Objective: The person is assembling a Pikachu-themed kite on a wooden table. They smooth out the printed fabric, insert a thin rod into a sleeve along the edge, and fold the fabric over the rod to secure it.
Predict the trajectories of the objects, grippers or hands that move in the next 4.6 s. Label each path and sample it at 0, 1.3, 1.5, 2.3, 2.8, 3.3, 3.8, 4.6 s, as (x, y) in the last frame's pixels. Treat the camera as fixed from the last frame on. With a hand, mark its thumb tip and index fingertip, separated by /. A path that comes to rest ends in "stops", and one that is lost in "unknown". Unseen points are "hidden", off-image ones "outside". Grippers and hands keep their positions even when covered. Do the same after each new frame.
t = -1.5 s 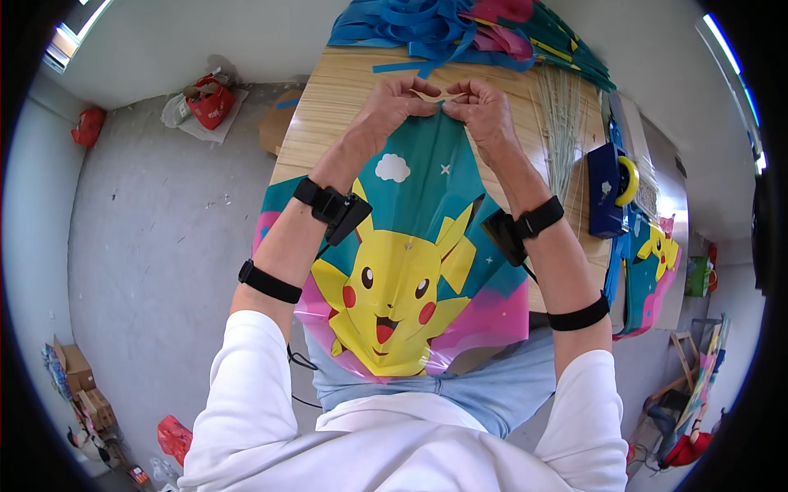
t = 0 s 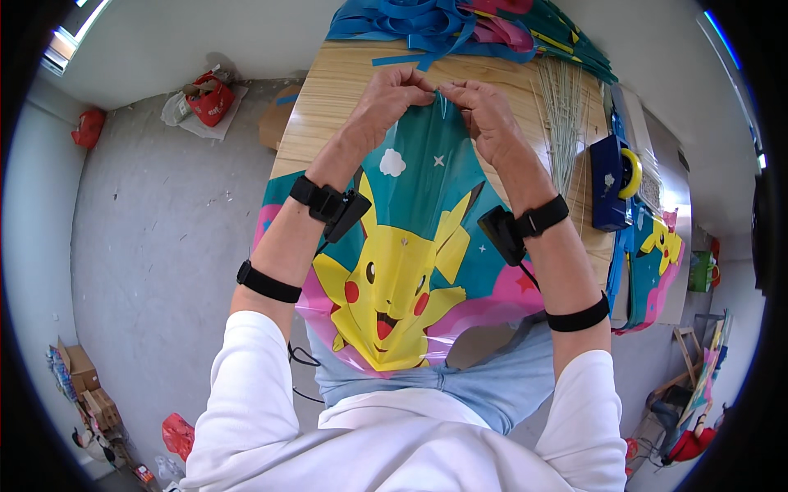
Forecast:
teal and pink Pikachu kite sheet with thin spine rod: (405, 242) (557, 363) (574, 353) (534, 266) (404, 306) (472, 310) (530, 349) (497, 311)

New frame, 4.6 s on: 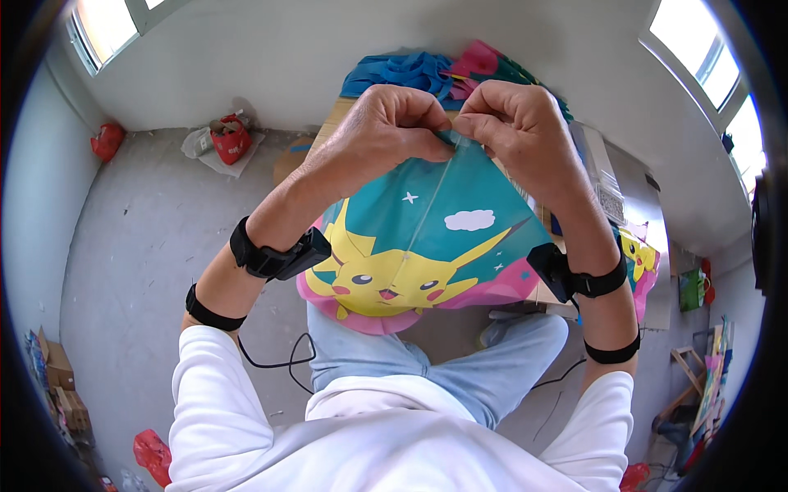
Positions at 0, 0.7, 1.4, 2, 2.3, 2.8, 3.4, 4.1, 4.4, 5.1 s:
teal and pink Pikachu kite sheet with thin spine rod: (412, 240) (415, 244) (449, 241) (442, 243) (433, 242) (429, 241) (424, 243) (456, 236) stops
left hand: (445, 152)/(454, 142) (453, 152)/(455, 148) (447, 148)/(447, 145) (460, 165)/(460, 165) (451, 166)/(455, 161) (449, 169)/(453, 157) (439, 168)/(439, 164) (427, 160)/(425, 158) (421, 156)/(421, 157) (433, 154)/(429, 154)
right hand: (461, 122)/(468, 126) (467, 142)/(469, 147) (465, 144)/(460, 141) (475, 183)/(468, 168) (459, 183)/(456, 181) (464, 171)/(461, 171) (464, 171)/(457, 170) (581, 207)/(581, 207) (579, 207)/(577, 210) (580, 227)/(579, 226)

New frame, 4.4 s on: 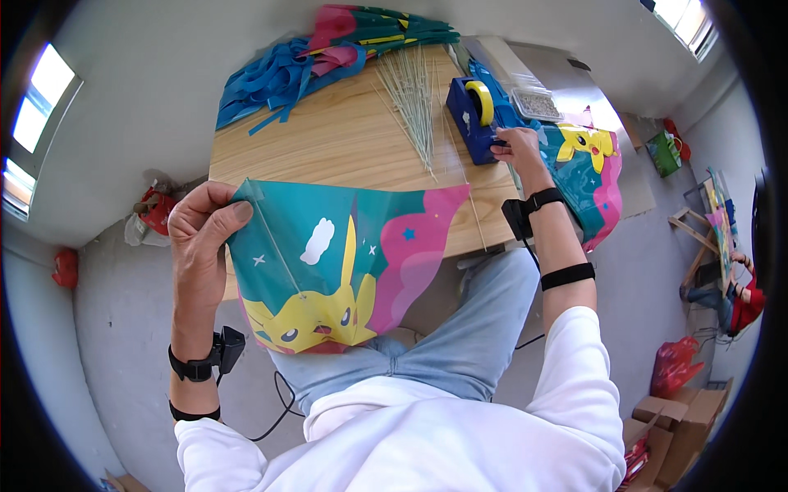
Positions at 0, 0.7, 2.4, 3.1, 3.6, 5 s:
teal and pink Pikachu kite sheet with thin spine rod: (323, 266) (324, 266) (290, 289) (282, 296) (282, 299) (278, 302)
piece of clear tape: hidden (500, 136) (286, 162) (274, 191) (276, 195) (279, 205)
left hand: (241, 204)/(243, 203) (247, 197)/(247, 197) (265, 200)/(273, 191) (265, 210)/(277, 194) (259, 203)/(273, 199) (265, 192)/(277, 194)
right hand: (498, 128)/(499, 131) (509, 148)/(507, 147) (306, 151)/(319, 142) (287, 158)/(298, 159) (292, 172)/(295, 173) (307, 219)/(291, 210)

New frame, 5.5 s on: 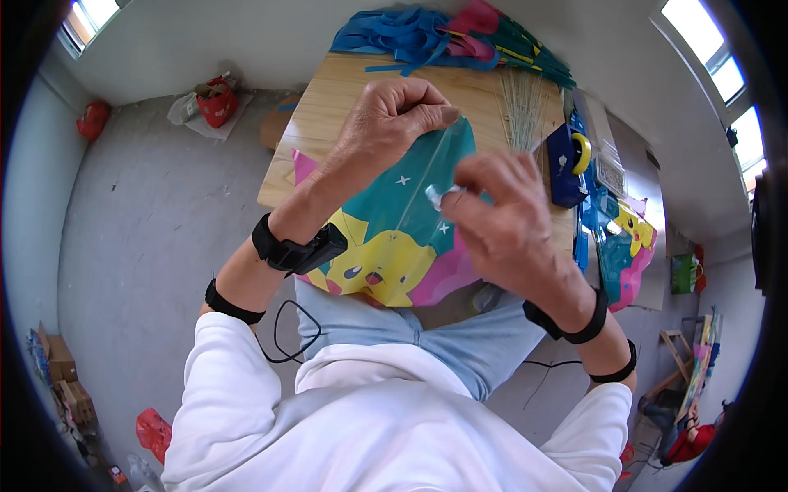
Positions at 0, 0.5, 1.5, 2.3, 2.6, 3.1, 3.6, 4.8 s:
piece of clear tape: (438, 194) (457, 160) (450, 132) (474, 145) (480, 136) (447, 186) (490, 121) (452, 204)
left hand: (453, 112)/(449, 122) (453, 120)/(451, 121) (443, 123)/(450, 108) (418, 120)/(429, 110) (426, 137)/(433, 125) (414, 141)/(430, 125) (416, 130)/(435, 125) (426, 102)/(431, 120)
right hand: (464, 216)/(459, 215) (470, 165)/(470, 160) (469, 135)/(461, 128) (488, 141)/(486, 140) (497, 126)/(501, 125) (471, 178)/(480, 174) (511, 115)/(515, 112) (469, 195)/(482, 193)

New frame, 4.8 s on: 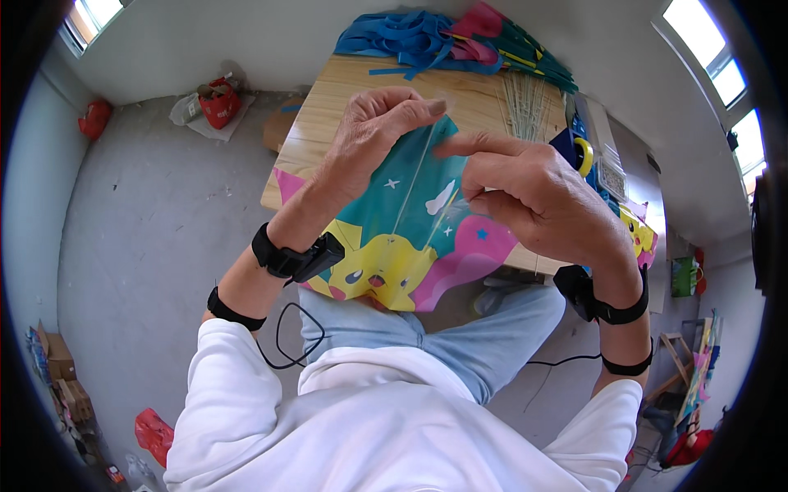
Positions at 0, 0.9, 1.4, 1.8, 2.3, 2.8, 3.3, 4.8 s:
piece of clear tape: (458, 205) (451, 171) (448, 172) (449, 168) (445, 160) (444, 158) (457, 128) hidden
left hand: (433, 105)/(438, 122) (435, 120)/(442, 103) (437, 128)/(443, 109) (444, 124)/(446, 121) (434, 110)/(445, 113) (437, 123)/(442, 120) (437, 112)/(451, 114) (440, 131)/(443, 125)
right hand: (475, 196)/(488, 194) (477, 160)/(482, 164) (477, 161)/(476, 162) (476, 160)/(477, 157) (471, 158)/(476, 151) (471, 157)/(474, 149) (475, 118)/(490, 117) (511, 45)/(501, 40)

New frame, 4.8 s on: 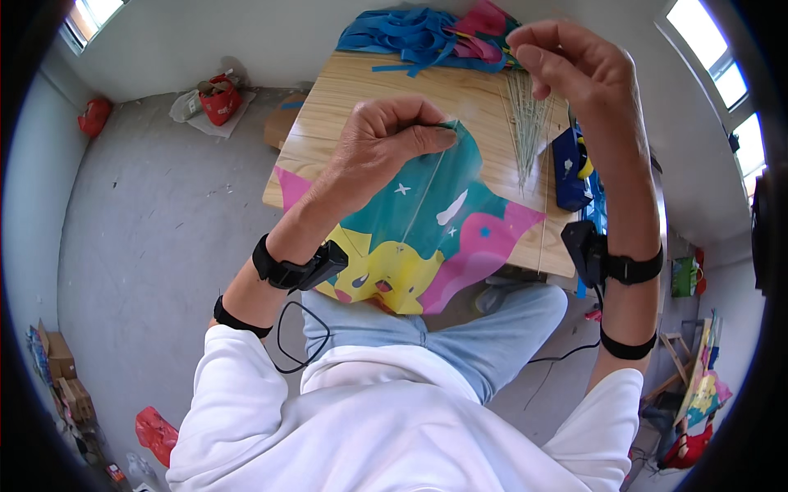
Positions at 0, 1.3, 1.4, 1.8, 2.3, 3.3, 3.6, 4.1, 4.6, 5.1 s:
teal and pink Pikachu kite sheet with thin spine rod: (410, 230) (408, 231) (409, 231) (411, 235) (498, 172) (399, 168) (363, 175) (359, 188) (319, 116) (374, 149)
left hand: (450, 139)/(452, 133) (448, 129)/(447, 130) (446, 128)/(444, 131) (448, 130)/(448, 127) (476, 151)/(463, 83) (330, 163)/(337, 174) (306, 180)/(300, 169) (306, 190)/(305, 178) (226, 74)/(222, 54) (371, 159)/(357, 136)
right hand: (524, 53)/(513, 47) (466, 131)/(472, 134) (469, 131)/(475, 136) (462, 147)/(463, 142) (618, 105)/(605, 109) (457, 193)/(466, 179) (446, 200)/(456, 193) (431, 193)/(431, 172) (477, 120)/(490, 100) (504, 223)/(510, 219)

